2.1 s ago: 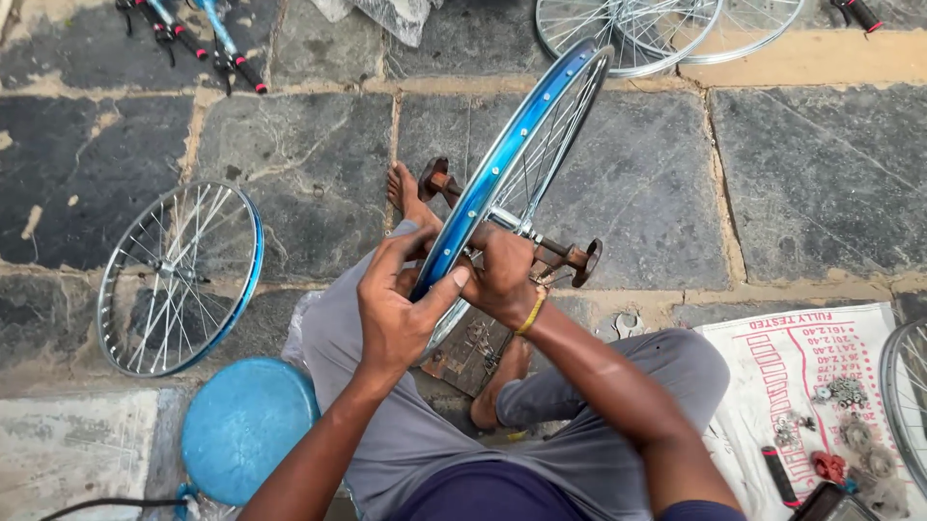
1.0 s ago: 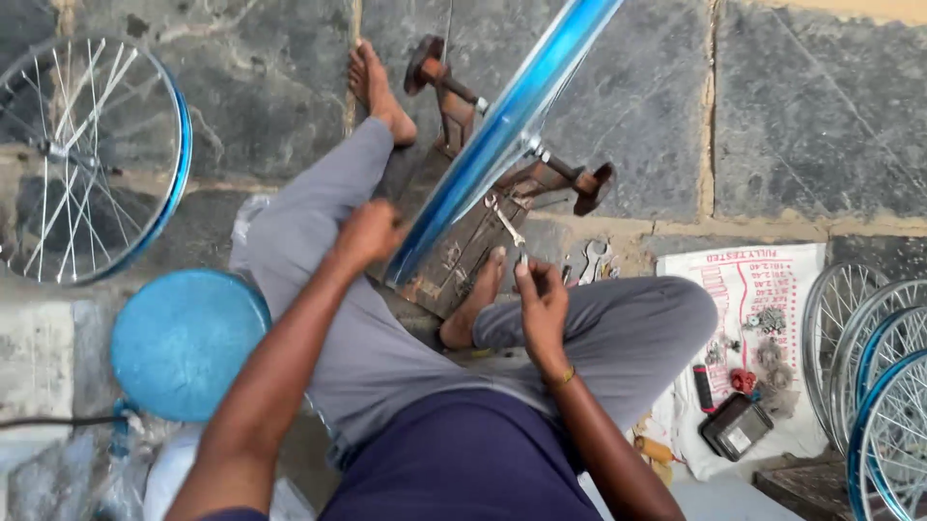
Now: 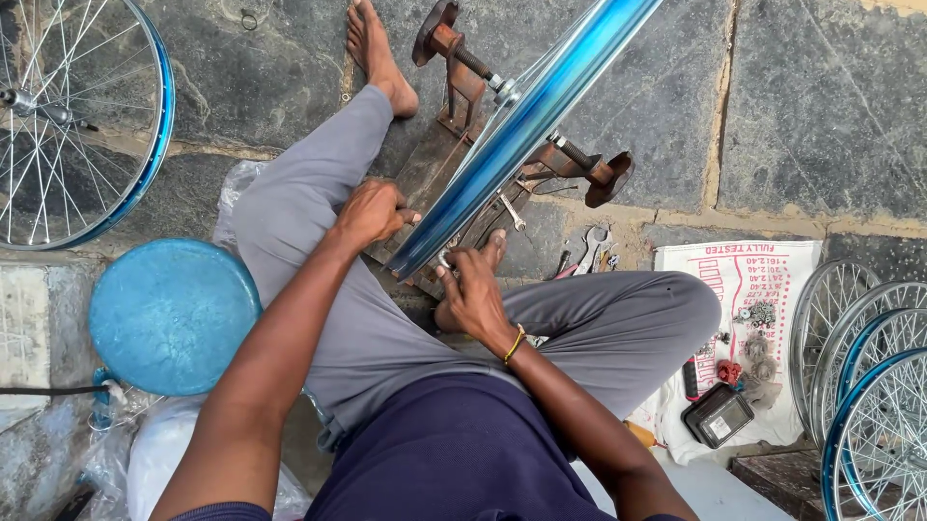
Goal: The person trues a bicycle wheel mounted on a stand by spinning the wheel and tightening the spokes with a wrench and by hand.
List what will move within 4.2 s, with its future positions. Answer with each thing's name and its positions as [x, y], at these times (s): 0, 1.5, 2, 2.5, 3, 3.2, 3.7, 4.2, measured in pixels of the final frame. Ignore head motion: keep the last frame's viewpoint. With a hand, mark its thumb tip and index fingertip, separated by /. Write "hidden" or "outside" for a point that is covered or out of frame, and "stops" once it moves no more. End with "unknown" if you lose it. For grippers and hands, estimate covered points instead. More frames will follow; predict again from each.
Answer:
blue-rimmed bicycle wheel: [527, 116] [518, 114] [510, 107] [510, 96] [555, 81] [555, 96] [572, 105] [580, 122]
small round metal spoke wrench: [445, 259] [432, 303] [407, 286] [448, 256] hidden hidden hidden hidden
left hand: [420, 217]/[397, 215] [406, 215]/[400, 202] [399, 211]/[397, 209] [393, 222]/[398, 207] [430, 205]/[412, 191] [439, 180]/[431, 175] [451, 172]/[441, 174] [475, 167]/[469, 174]
right hand: [442, 269]/[449, 257] [397, 294]/[437, 308] [406, 295]/[416, 285] [432, 272]/[452, 259] [446, 232]/[460, 184] [446, 214]/[455, 158] [463, 217]/[468, 159] [464, 209]/[498, 187]

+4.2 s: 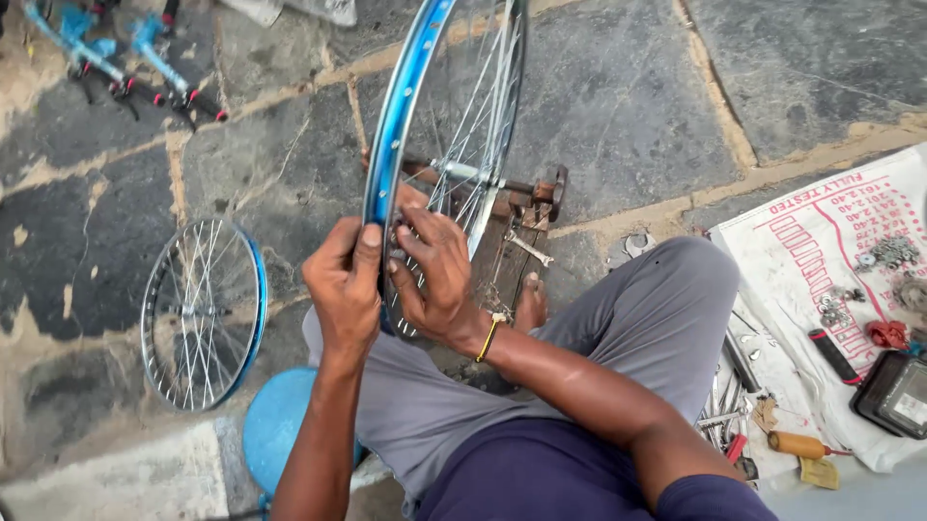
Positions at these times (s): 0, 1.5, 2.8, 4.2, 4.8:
blue-rimmed bicycle wheel: [452, 159] [474, 147] [438, 141] [465, 160] [470, 146]
small round metal spoke wrench: hidden [479, 275] [480, 273] hidden [416, 221]
left hand: [375, 226]/[386, 232] [446, 306]/[429, 298] [437, 187]/[386, 145] [421, 287]/[380, 254] [413, 230]/[396, 219]
right hand: [392, 258]/[403, 233] [468, 275]/[486, 276] [473, 277]/[483, 271] [423, 289]/[410, 251] [421, 235]/[422, 205]

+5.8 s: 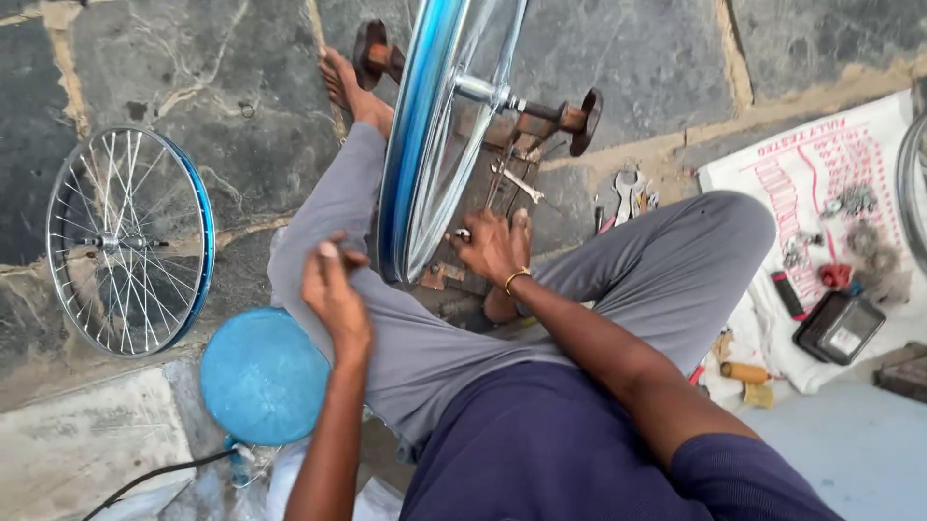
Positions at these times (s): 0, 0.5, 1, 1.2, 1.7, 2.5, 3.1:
left hand: [325, 247]/[342, 236] [430, 278]/[413, 262] [433, 272]/[421, 267] [433, 273]/[422, 267] [431, 275]/[418, 269] [433, 239]/[387, 207] [428, 279]/[415, 274]

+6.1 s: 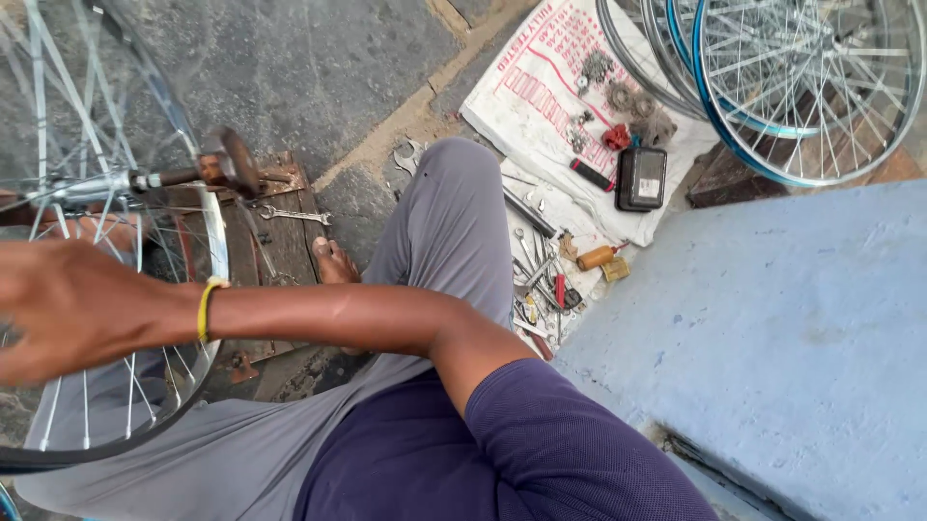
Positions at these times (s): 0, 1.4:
blue-rimmed bicycle wheel: [51, 195] [200, 172]
left hand: [13, 328]/[8, 333] [230, 322]/[227, 317]
right hand: outside [336, 313]/[343, 308]

